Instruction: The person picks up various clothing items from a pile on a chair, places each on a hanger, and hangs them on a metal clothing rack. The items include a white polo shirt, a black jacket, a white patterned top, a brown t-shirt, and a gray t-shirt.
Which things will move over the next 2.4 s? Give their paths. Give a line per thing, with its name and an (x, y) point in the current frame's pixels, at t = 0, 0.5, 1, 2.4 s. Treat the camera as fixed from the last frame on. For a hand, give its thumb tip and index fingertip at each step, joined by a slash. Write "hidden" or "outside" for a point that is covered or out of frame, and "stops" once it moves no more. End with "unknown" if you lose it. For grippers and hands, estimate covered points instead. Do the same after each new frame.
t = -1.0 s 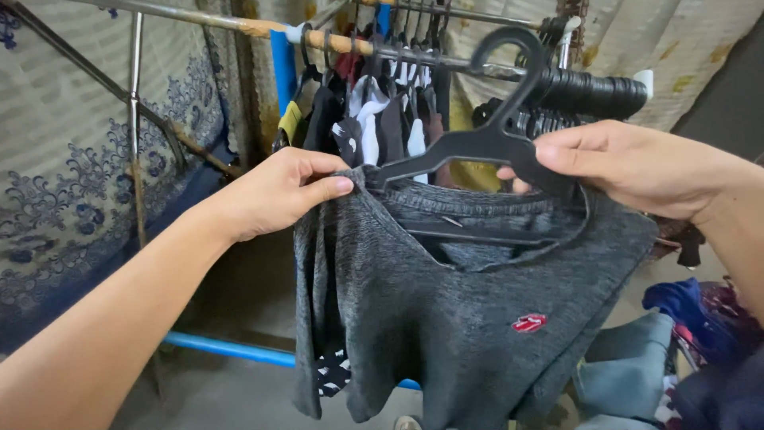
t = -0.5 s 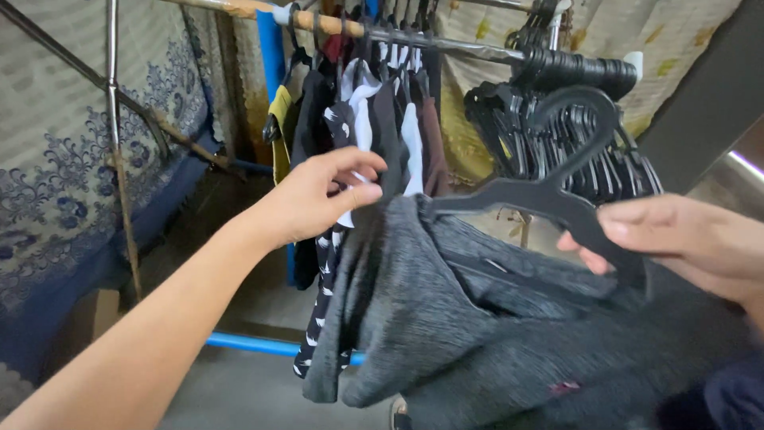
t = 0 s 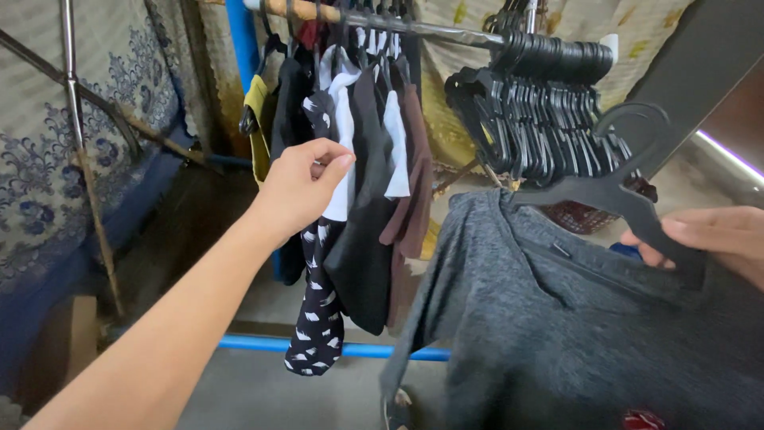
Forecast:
gray t-shirt: (591, 334) (543, 268) (478, 179) (444, 185)
black plastic hanger: (603, 192) (549, 121) (475, 58) (438, 72)
left hand: (346, 160)/(354, 163) (365, 137)/(372, 147) (402, 92)/(402, 101) (433, 106)/(416, 98)
right hand: (662, 226)/(647, 263) (575, 148)/(551, 162) (485, 82)/(472, 91) (440, 91)/(433, 98)

